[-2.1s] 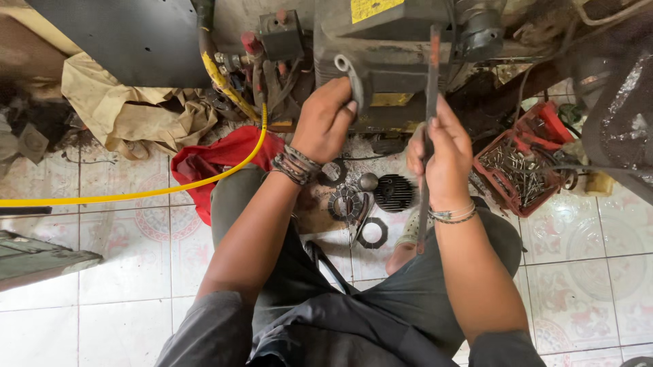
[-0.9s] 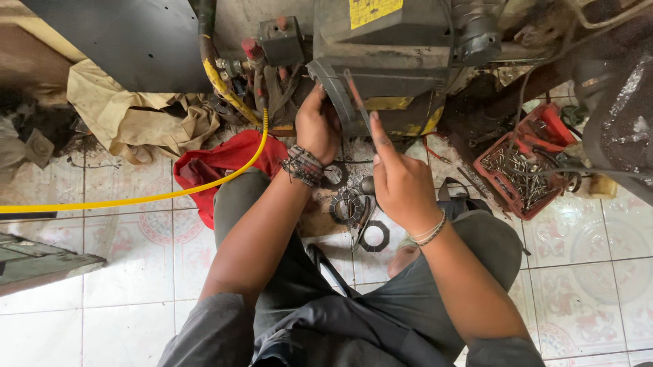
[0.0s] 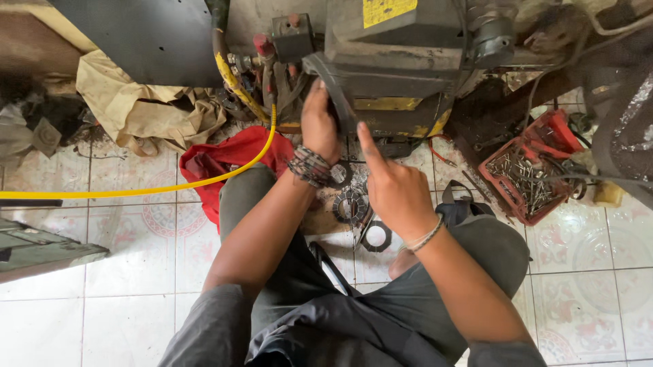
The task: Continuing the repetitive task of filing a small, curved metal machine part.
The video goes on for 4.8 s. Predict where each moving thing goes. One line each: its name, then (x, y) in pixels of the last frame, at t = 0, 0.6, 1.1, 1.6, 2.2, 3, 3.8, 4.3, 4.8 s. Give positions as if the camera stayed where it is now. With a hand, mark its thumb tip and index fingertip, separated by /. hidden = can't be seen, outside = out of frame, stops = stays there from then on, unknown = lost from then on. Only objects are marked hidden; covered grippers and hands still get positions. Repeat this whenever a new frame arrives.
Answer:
curved gray metal part: (334, 90) (334, 95) (349, 100) (332, 98) (348, 102) (326, 125) (316, 131) (314, 109) (304, 104)
hacksaw blade with orange tip: (369, 153) (370, 156) (373, 135) (362, 159) (371, 145) (349, 163) (335, 149) (337, 146) (335, 157)
left hand: (324, 82)/(334, 69) (325, 94)/(337, 81) (347, 109)/(357, 96) (326, 104)/(335, 91) (347, 116)/(356, 101) (334, 131)/(333, 123) (324, 140)/(327, 136) (319, 117)/(323, 109) (298, 110)/(304, 93)
right hand: (379, 166)/(361, 124) (377, 170)/(361, 129) (376, 147)/(361, 100) (367, 169)/(352, 126) (371, 155)/(361, 108) (350, 176)/(336, 136) (334, 160)/(324, 122) (338, 157)/(323, 115) (342, 165)/(321, 125)

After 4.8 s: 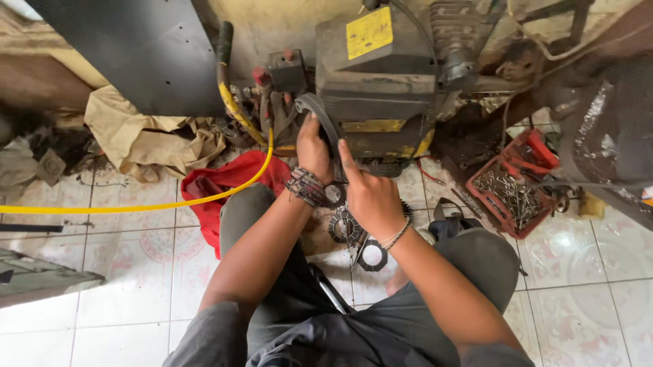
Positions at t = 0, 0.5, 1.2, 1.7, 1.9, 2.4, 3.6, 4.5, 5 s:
curved gray metal part: (323, 119) (343, 119) (363, 113) (369, 118) (350, 112) (360, 115) (370, 125) (358, 113) (346, 111)
hacksaw blade with orange tip: (351, 170) (362, 152) (385, 157) (391, 156) (380, 169) (384, 163) (391, 155) (381, 161) (375, 168)
left hand: (317, 124)/(324, 110) (343, 133)/(353, 120) (366, 125)/(374, 115) (369, 133)/(379, 120) (341, 115)/(353, 102) (355, 121)/(364, 108) (370, 137)/(382, 126) (352, 119)/(364, 109) (342, 108)/(355, 98)
right hand: (356, 178)/(340, 139) (361, 165)/(353, 121) (385, 169)/(378, 125) (391, 166)/(384, 121) (384, 178)/(372, 136) (385, 168)/(377, 129) (389, 166)/(384, 121) (384, 171)/(374, 130) (378, 171)/(367, 133)

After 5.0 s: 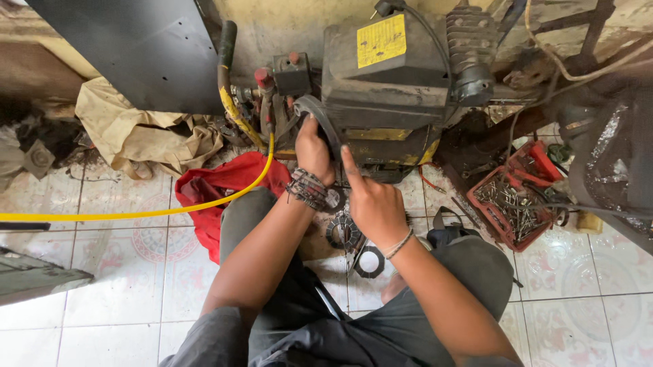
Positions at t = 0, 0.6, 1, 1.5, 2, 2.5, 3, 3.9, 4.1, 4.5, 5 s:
curved gray metal part: (323, 121) (338, 126) (340, 126) (329, 124) (321, 122) (333, 127) (326, 123) (318, 121) (333, 127) (335, 127) (308, 108)
hacksaw blade with orange tip: (355, 178) (361, 168) (362, 164) (357, 179) (353, 180) (355, 167) (353, 174) (352, 184) (356, 172) (358, 171) (407, 177)
left hand: (319, 118)/(331, 108) (335, 129)/(346, 122) (342, 130)/(352, 126) (326, 119)/(342, 117) (312, 107)/(329, 104) (331, 128)/(348, 128) (328, 122)/(346, 122) (308, 118)/(328, 110) (325, 128)/(341, 128) (330, 128)/(347, 123) (299, 96)/(310, 99)
right hand: (358, 181)/(344, 144) (363, 177)/(352, 137) (363, 173)/(353, 130) (361, 184)/(346, 146) (356, 185)/(343, 148) (358, 173)/(346, 134) (356, 176)/(344, 142) (358, 186)/(340, 152) (359, 176)/(347, 141) (361, 175)/(349, 141) (408, 175)/(409, 138)

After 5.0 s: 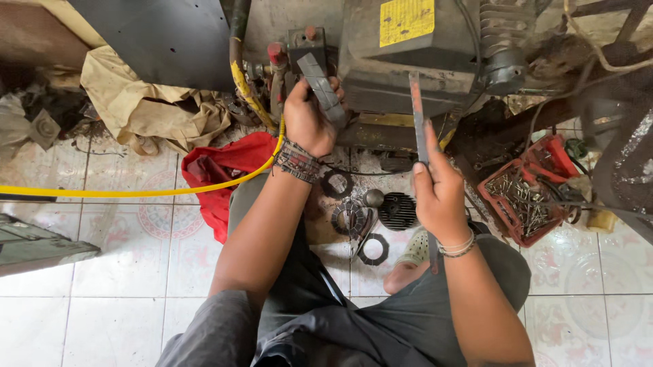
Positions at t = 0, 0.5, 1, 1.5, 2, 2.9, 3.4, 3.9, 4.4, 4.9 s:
curved gray metal part: (322, 90) (340, 97) (364, 97) (389, 108) (380, 104) (370, 110) (361, 110) (375, 119) (384, 123) (382, 125)
hacksaw blade with orange tip: (423, 168) (415, 165) (428, 169) (445, 171) (437, 167) (395, 160) (403, 163) (428, 155) (409, 153) (403, 154)
left hand: (313, 76)/(326, 80) (335, 85)/(344, 92) (350, 108)/(364, 89) (388, 125)/(382, 133) (378, 112)/(392, 99) (362, 115)/(368, 105) (357, 106)/(364, 93) (371, 118)/(379, 112) (378, 127)/(384, 115) (374, 124)/(380, 115)
right hand: (425, 167)/(429, 128) (413, 166)/(419, 130) (427, 163)/(430, 123) (443, 155)/(449, 114) (436, 159)/(446, 119) (396, 173)/(391, 127) (405, 164)/(418, 124) (425, 152)/(430, 120) (408, 151)/(411, 116) (405, 155)/(405, 124)

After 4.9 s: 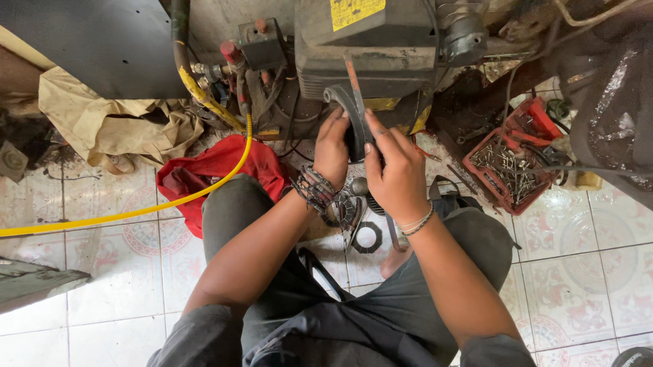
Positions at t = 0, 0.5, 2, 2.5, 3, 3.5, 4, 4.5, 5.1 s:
curved gray metal part: (350, 114) (350, 114) (351, 114) (342, 108) (347, 110) (351, 111) (337, 101) (351, 110) (341, 105)
hacksaw blade with orange tip: (369, 143) (368, 145) (370, 144) (365, 153) (367, 142) (367, 140) (358, 155) (365, 141) (359, 147)
left hand: (340, 114)/(346, 104) (348, 112)/(347, 105) (359, 128)/(361, 119) (347, 110)/(347, 100) (354, 121)/(351, 112) (362, 120)/(361, 109) (342, 109)/(341, 100) (358, 118)/(359, 111) (346, 107)/(345, 101)
right hand: (372, 144)/(366, 111) (373, 146)/(362, 119) (373, 136)/(367, 106) (370, 143)/(360, 114) (372, 134)/(366, 105) (373, 131)/(365, 101) (362, 147)/(353, 119) (368, 131)/(361, 102) (360, 136)/(351, 109)

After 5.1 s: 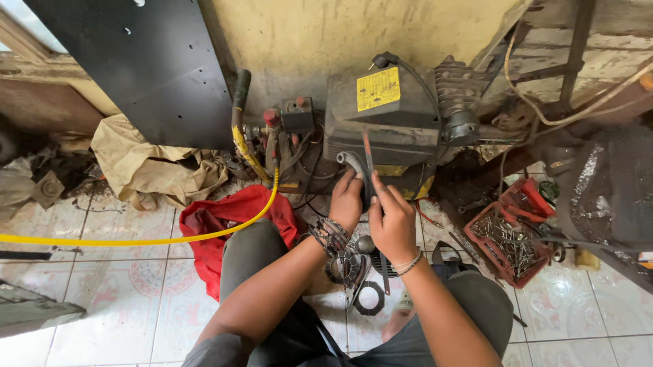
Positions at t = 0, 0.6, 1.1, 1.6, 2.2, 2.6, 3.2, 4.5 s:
hacksaw blade with orange tip: (375, 206) (376, 199) (380, 199) (381, 194) (381, 193) (374, 197) (370, 201) (369, 205)
left hand: (363, 173)/(362, 168) (362, 170)/(359, 166) (367, 180)/(369, 175) (370, 179)/(371, 172) (369, 181)/(367, 174) (361, 178)/(365, 171) (356, 171)/(354, 164) (349, 169)/(348, 163)

